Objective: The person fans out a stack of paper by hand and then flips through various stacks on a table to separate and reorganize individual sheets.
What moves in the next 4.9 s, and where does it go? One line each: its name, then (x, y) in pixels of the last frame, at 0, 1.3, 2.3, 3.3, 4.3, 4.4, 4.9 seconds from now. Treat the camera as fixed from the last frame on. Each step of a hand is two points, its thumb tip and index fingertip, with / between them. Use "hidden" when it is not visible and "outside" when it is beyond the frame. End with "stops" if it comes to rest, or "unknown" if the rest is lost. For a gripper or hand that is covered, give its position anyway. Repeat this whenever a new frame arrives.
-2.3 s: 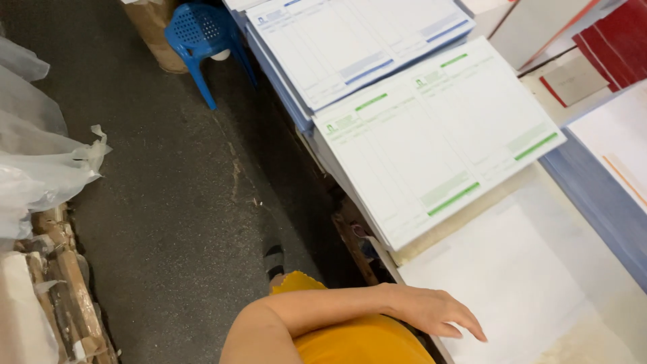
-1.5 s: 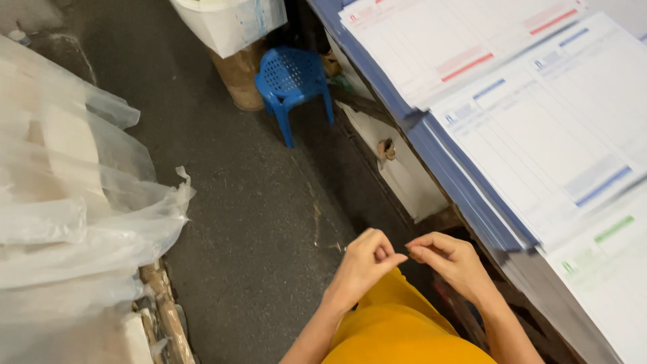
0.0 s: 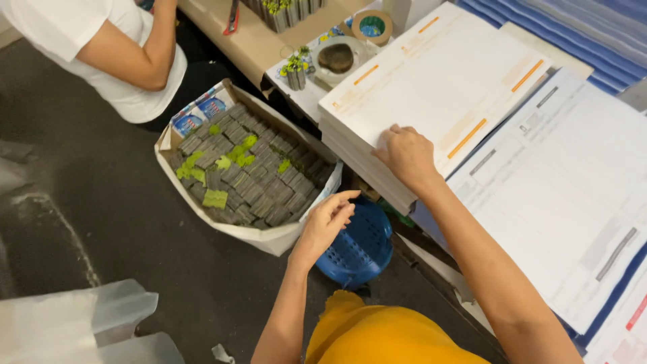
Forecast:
orange-topped set of printed forms: (435, 86) (524, 162) outside outside outside outside outside
orange-topped set of printed forms: hidden (367, 78) (526, 194) (575, 192) outside outside outside
left hand: (348, 204)/(355, 191) (315, 132)/(312, 129) (467, 281)/(483, 273) (501, 243)/(501, 234) outside outside outside
right hand: (373, 151)/(387, 138) (432, 252)/(449, 231) outside outside outside outside outside

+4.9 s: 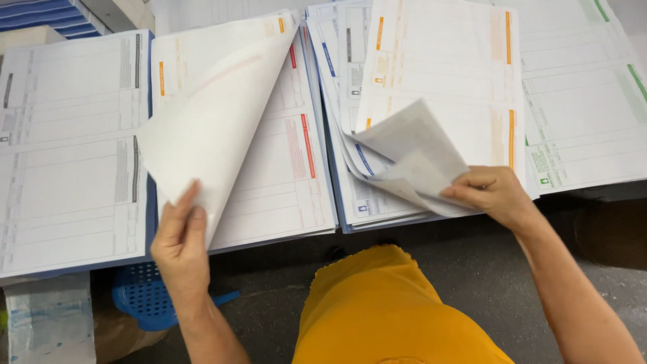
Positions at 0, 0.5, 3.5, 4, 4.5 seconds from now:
orange-topped set of printed forms: (440, 101) (574, 37) outside outside outside
orange-topped set of printed forms: (217, 121) (318, 122) hidden hidden hidden
left hand: (203, 210)/(197, 190) (374, 217)/(383, 199) outside outside (462, 16)/outside
right hand: (450, 193)/(454, 193) (624, 74)/(633, 57) unknown

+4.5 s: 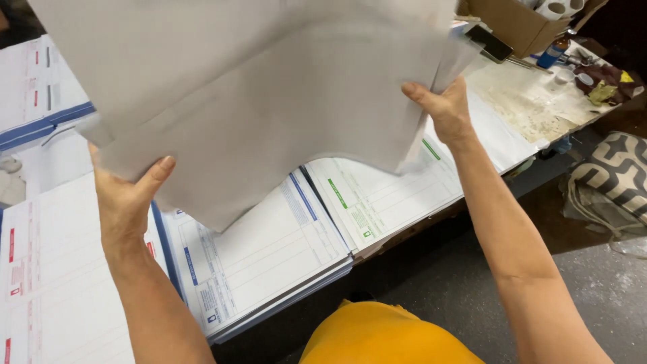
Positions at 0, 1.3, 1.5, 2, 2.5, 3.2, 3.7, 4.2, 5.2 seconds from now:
orange-topped set of printed forms: (273, 101) (476, 97) (473, 100) (463, 108) (463, 108) hidden hidden hidden hidden
left hand: (172, 161)/(138, 131) (398, 210)/(365, 188) (398, 206)/(364, 187) (392, 204)/(359, 193) (340, 261)/(338, 263) outside outside outside outside
right hand: (405, 87)/(413, 64) (520, 135)/(535, 124) (519, 131)/(538, 124) (456, 146)/(457, 135) (406, 151)/(413, 151) outside outside outside outside

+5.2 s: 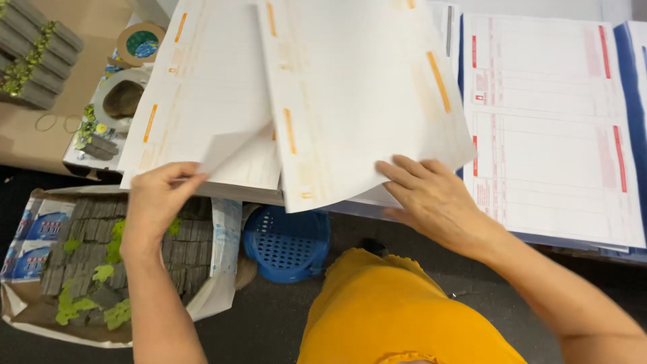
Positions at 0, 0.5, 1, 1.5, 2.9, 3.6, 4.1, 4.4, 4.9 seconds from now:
orange-topped set of printed forms: (364, 96) (407, 92) (440, 103) (582, 114) outside outside outside outside outside
orange-topped set of printed forms: (207, 91) (222, 75) (289, 106) (362, 101) (386, 93) (585, 120) (646, 133) (641, 131) (613, 128)
left hand: (202, 177)/(196, 167) (195, 124)/(184, 98) (317, 160)/(333, 155) (367, 195)/(372, 182) (384, 164)/(372, 166) (578, 211)/(637, 198) (623, 244)/(639, 223) (616, 226)/(617, 215) (587, 222)/(577, 216)
right hand: (387, 208)/(388, 186) (413, 191)/(411, 185) (477, 120)/(477, 96) (562, 224)/(557, 212) (610, 204)/(623, 206) outside outside outside outside

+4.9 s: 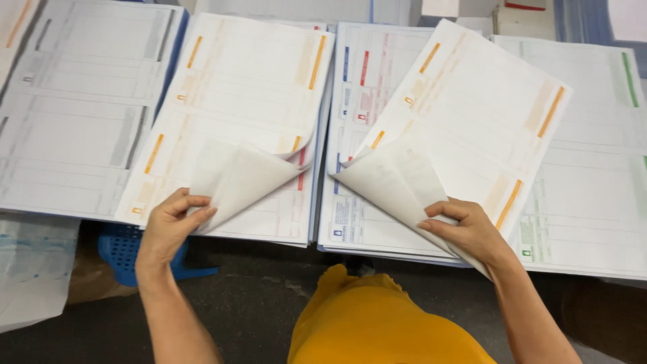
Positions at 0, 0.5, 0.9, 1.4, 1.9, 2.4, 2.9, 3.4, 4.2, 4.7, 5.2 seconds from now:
orange-topped set of printed forms: (460, 142) (453, 140) (437, 144) (439, 148) (417, 140) (404, 139) (403, 136) (403, 136) (402, 138) stops
orange-topped set of printed forms: (238, 121) (230, 107) (215, 106) (213, 107) (203, 104) (199, 105) (197, 105) (199, 102) (194, 101) stops
left hand: (214, 211)/(210, 206) (204, 180)/(198, 181) (192, 177)/(191, 179) (186, 177)/(187, 178) (180, 175)/(183, 179) (177, 177)/(180, 177) (176, 175)/(180, 177) (177, 174)/(181, 175) (175, 173)/(178, 172) (174, 172)/(179, 172) (182, 178)/(176, 169)
right hand: (421, 225)/(423, 223) (430, 199)/(434, 218) (404, 210)/(407, 215) (393, 207)/(397, 203) (391, 201)/(394, 194) (393, 201)/(395, 196) (393, 198)/(395, 190) (395, 195)/(397, 188) (394, 206)/(379, 200) (384, 212)/(369, 198) (389, 213)/(375, 195)

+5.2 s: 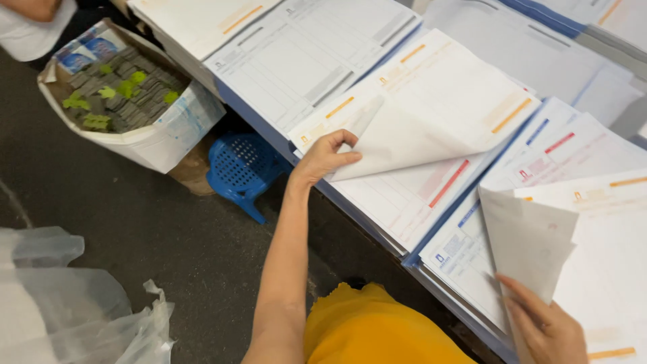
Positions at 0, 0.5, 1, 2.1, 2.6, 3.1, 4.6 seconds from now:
orange-topped set of printed forms: (576, 253) outside outside hidden hidden outside outside
orange-topped set of printed forms: (420, 109) (471, 160) (487, 200) (528, 207) (550, 230) (642, 308) hidden
left hand: (360, 158)/(358, 149) (448, 234)/(483, 234) (458, 308)/(473, 298) (504, 272)/(496, 265) (597, 339)/(646, 346) outside outside
right hand: (513, 309)/(508, 283) outside outside unknown

